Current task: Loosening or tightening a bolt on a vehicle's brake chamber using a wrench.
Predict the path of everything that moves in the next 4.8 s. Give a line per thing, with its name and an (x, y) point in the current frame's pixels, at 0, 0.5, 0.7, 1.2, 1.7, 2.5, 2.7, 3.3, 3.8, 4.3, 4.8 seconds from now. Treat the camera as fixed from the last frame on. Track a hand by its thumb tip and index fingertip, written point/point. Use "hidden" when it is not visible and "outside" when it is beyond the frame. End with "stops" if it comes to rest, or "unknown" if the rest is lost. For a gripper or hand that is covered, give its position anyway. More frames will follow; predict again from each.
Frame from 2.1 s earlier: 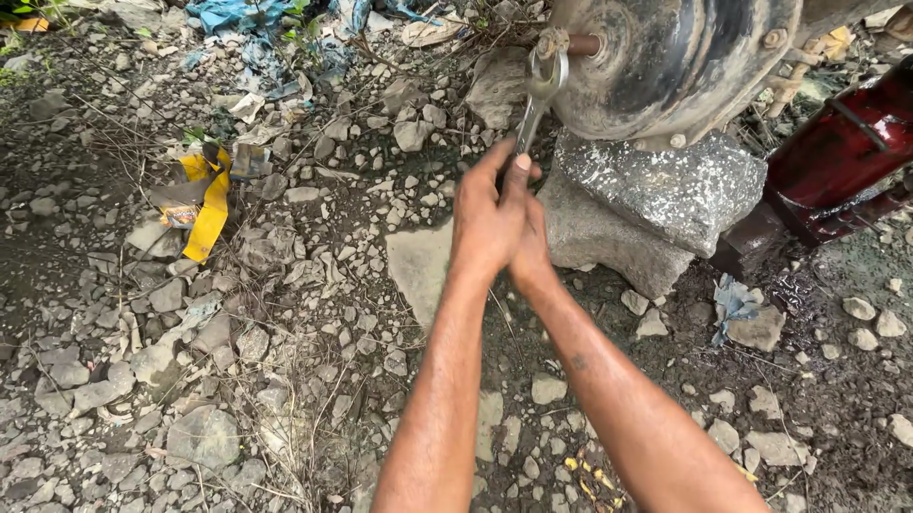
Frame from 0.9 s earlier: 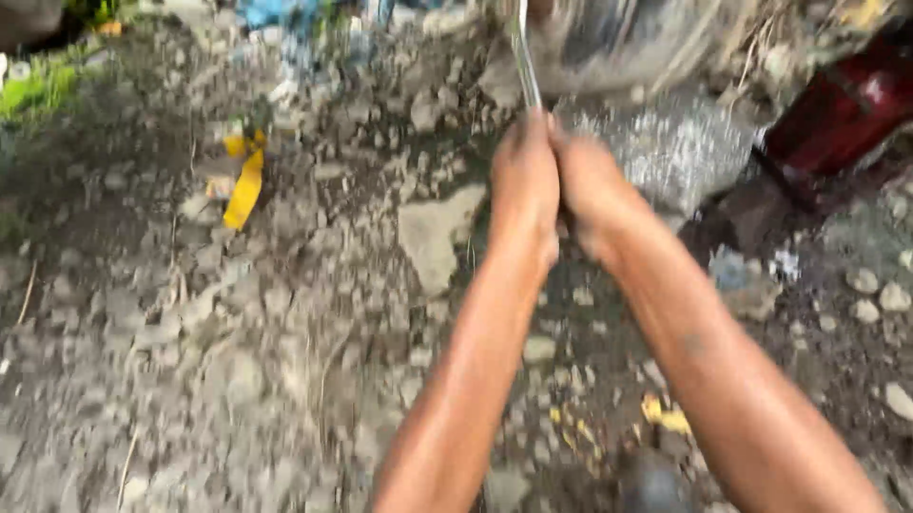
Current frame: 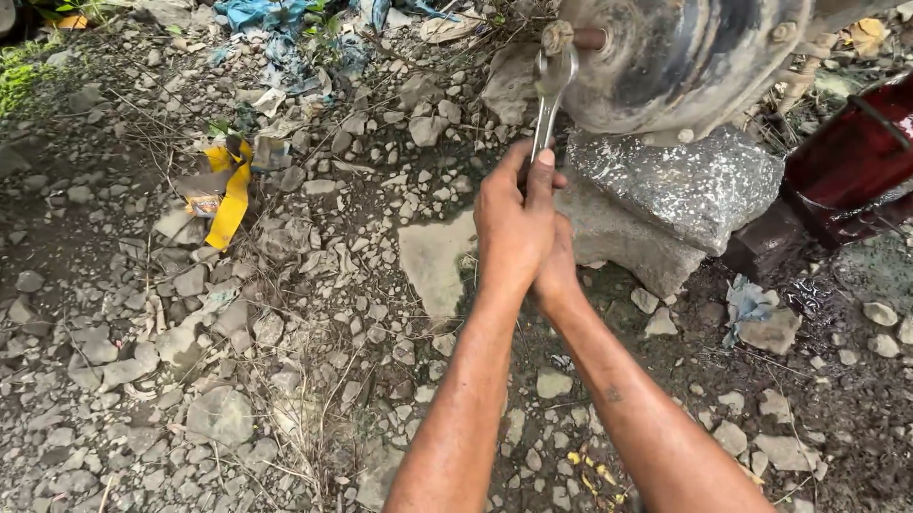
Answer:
silver open-end wrench: (545, 123) (521, 95) (517, 96) (535, 130) (545, 120) (526, 95) (516, 106) (552, 129) (535, 117) (532, 97) (522, 100)
rusty hex-head bolt: (569, 37) (555, 32) (554, 34) (556, 34) (557, 34) (556, 38) (546, 50) (556, 60) (554, 34) (569, 44) (551, 49)
left hand: (548, 157)/(550, 148) (521, 120)/(522, 105) (508, 126)/(518, 154) (537, 140)/(566, 164) (553, 155)/(558, 155) (514, 122)/(512, 109) (509, 134)/(515, 163) (562, 174)/(575, 202) (546, 145)/(546, 131) (521, 117)/(523, 100) (511, 133)/(520, 139)
right hand: (515, 215)/(504, 214) (499, 153)/(470, 162) (503, 151)/(468, 165) (556, 175)/(525, 200) (540, 210)/(521, 221) (519, 149)/(488, 181) (505, 157)/(470, 177) (569, 207)/(541, 219) (522, 212)/(507, 218) (486, 155)/(476, 163) (506, 147)/(472, 157)

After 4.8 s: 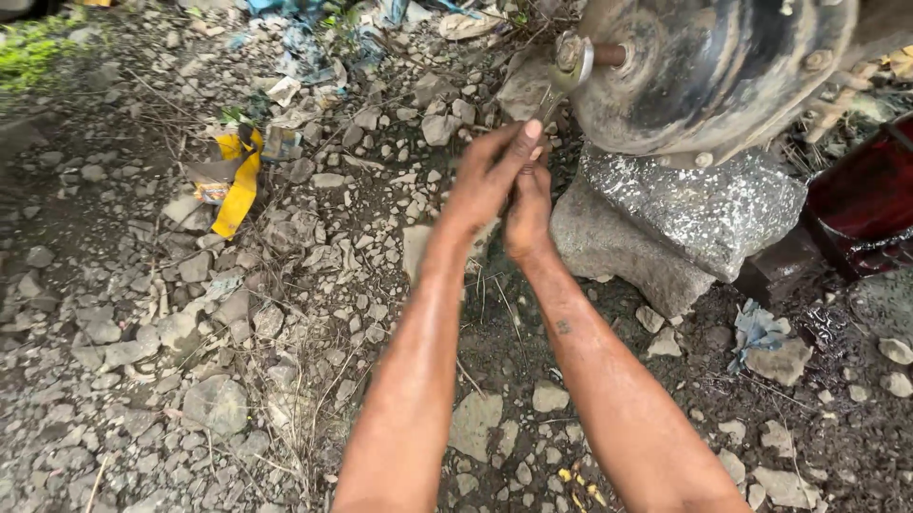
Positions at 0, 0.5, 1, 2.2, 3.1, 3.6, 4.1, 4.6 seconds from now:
silver open-end wrench: (549, 105) (545, 80) (590, 147) (580, 100) (558, 104) (592, 166) (582, 129) (568, 99)
rusty hex-head bolt: (585, 53) outside (610, 46) (626, 41) (575, 30) (604, 51) stops
left hand: (535, 141)/(545, 146) (548, 125)/(570, 146) (595, 190)/(593, 172) (554, 127)/(555, 112) (562, 125)/(563, 138) (604, 187)/(613, 182) (584, 155)/(575, 155) (553, 132)/(545, 97)
right hand: (530, 153)/(494, 162) (562, 152)/(527, 174) (578, 228)/(559, 238) (556, 145)/(523, 151) (557, 169)/(533, 180) (608, 229)/(576, 253) (558, 241)/(553, 228) (513, 174)/(545, 134)

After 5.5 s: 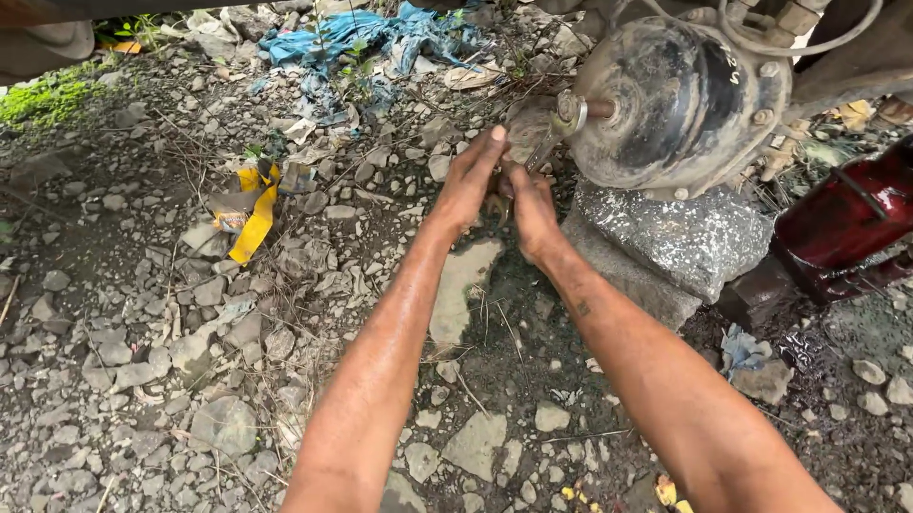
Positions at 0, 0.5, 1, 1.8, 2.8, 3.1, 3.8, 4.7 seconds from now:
silver open-end wrench: (544, 147) (531, 161) (526, 135) (573, 170) (558, 153) (537, 152) (599, 192) (539, 151)
rusty hex-head bolt: (582, 107) (575, 118) (574, 106) (607, 125) (593, 111) (567, 111) (610, 122) (576, 115)
left hand: (496, 136)/(495, 130) (486, 154)/(502, 153) (534, 169)/(501, 157) (594, 195)/(560, 190) (561, 173)/(552, 168) (541, 179)/(537, 190) (619, 222)/(611, 224) (530, 173)/(523, 151)
right hand: (510, 164)/(497, 182) (508, 169)/(498, 207) (507, 169)/(484, 188) (588, 226)/(548, 242) (543, 196)/(511, 204) (514, 195)/(497, 198) (601, 256)/(567, 260) (493, 201)/(480, 208)

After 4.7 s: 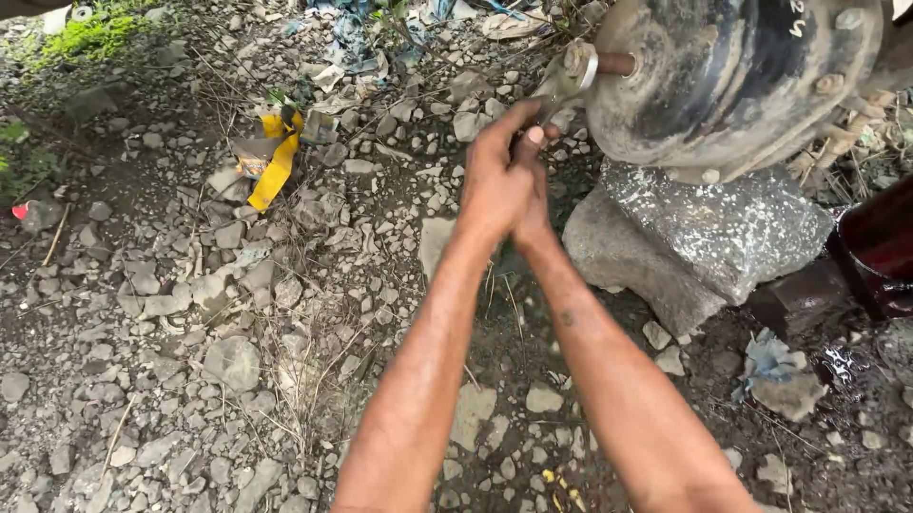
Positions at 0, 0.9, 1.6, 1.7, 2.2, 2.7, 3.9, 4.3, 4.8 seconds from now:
silver open-end wrench: (555, 103) (574, 116) (582, 150) (577, 138) (570, 100) (551, 74) (577, 127) (576, 119) (569, 103)
rusty hex-head bolt: (598, 61) (589, 47) (620, 62) (620, 62) (612, 47) (591, 24) (631, 67) (623, 71) (616, 64)
left hand: (536, 126)/(533, 101) (586, 129)/(567, 165) (584, 190)/(578, 197) (573, 178)/(569, 181) (553, 138)/(542, 108) (548, 109)/(550, 147) (561, 162)/(554, 137) (562, 156)/(558, 131) (567, 145)/(567, 174)
right hand: (502, 156)/(491, 163) (591, 163)/(561, 173) (544, 230)/(530, 229) (544, 215)/(526, 218) (537, 162)/(512, 171) (533, 128)/(507, 136) (534, 183)/(511, 193) (547, 173)/(522, 183) (547, 157)/(520, 160)

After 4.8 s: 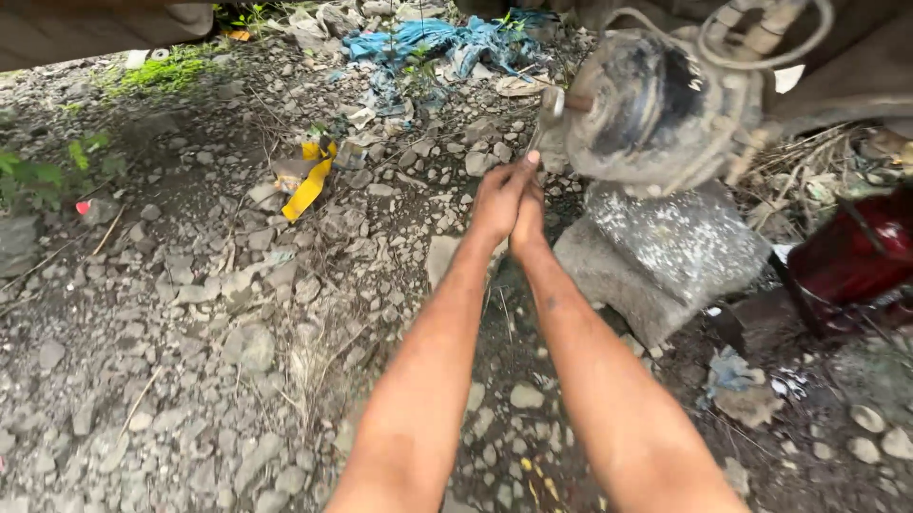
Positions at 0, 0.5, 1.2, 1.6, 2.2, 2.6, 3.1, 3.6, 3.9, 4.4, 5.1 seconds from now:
silver open-end wrench: (541, 133) (564, 176) (545, 156) (549, 142) (541, 140) (544, 152) (550, 195) (533, 154) (534, 149) (518, 134) (545, 192)
rusty hex-head bolt: (568, 101) (571, 108) (571, 108) (573, 105) (569, 111) (560, 107) (572, 118) (572, 118) (569, 115) (546, 98) (567, 113)
left hand: (535, 158)/(539, 185) (558, 200)/(564, 212) (531, 177)/(525, 171) (533, 166)/(534, 154) (536, 163)/(537, 184) (546, 178)/(548, 218) (549, 222)/(549, 216) (525, 173)/(527, 164) (532, 170)/(536, 155) (519, 162)/(524, 201) (541, 219)/(548, 228)
right hand: (526, 174)/(505, 179) (559, 232)/(537, 246) (517, 204)/(507, 210) (520, 184)/(504, 186) (522, 180)/(511, 174) (530, 209)/(523, 225) (535, 261)/(517, 269) (501, 202)/(489, 208) (513, 190)/(494, 188) (508, 182)/(491, 185) (527, 261)/(515, 270)

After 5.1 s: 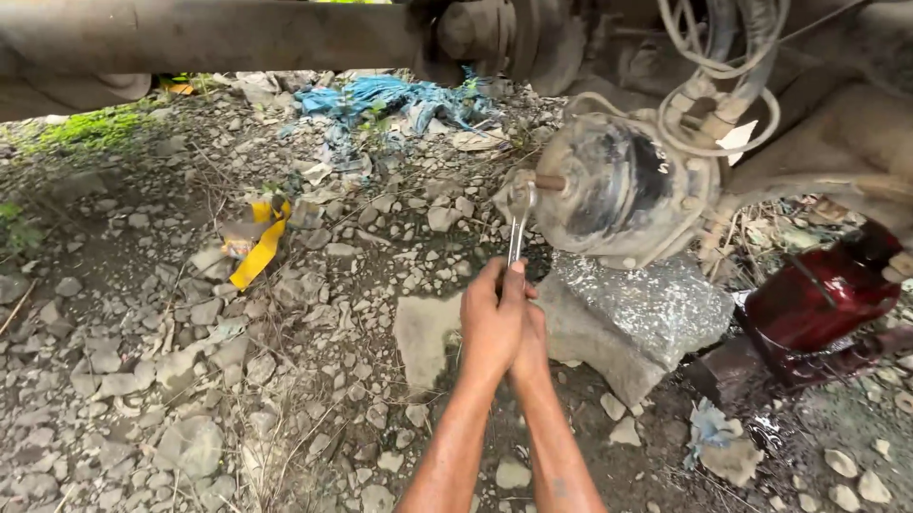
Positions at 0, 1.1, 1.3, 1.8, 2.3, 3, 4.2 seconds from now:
silver open-end wrench: (516, 238) (525, 225) (534, 218) (533, 218) (557, 188) (563, 198) (598, 232)
rusty hex-head bolt: (539, 180) (539, 180) (539, 180) (543, 190) (573, 155) (589, 164) (603, 182)
left hand: (517, 266)/(524, 274) (507, 248)/(506, 239) (512, 245)/(510, 230) (511, 245)/(511, 219) (536, 212)/(538, 220) (542, 221)/(541, 231) (600, 267)/(602, 264)
right hand: (502, 303)/(490, 312) (501, 260)/(475, 262) (516, 254)/(487, 256) (505, 256)/(479, 260) (520, 239)/(504, 234) (540, 241)/(513, 236) (602, 305)/(581, 307)

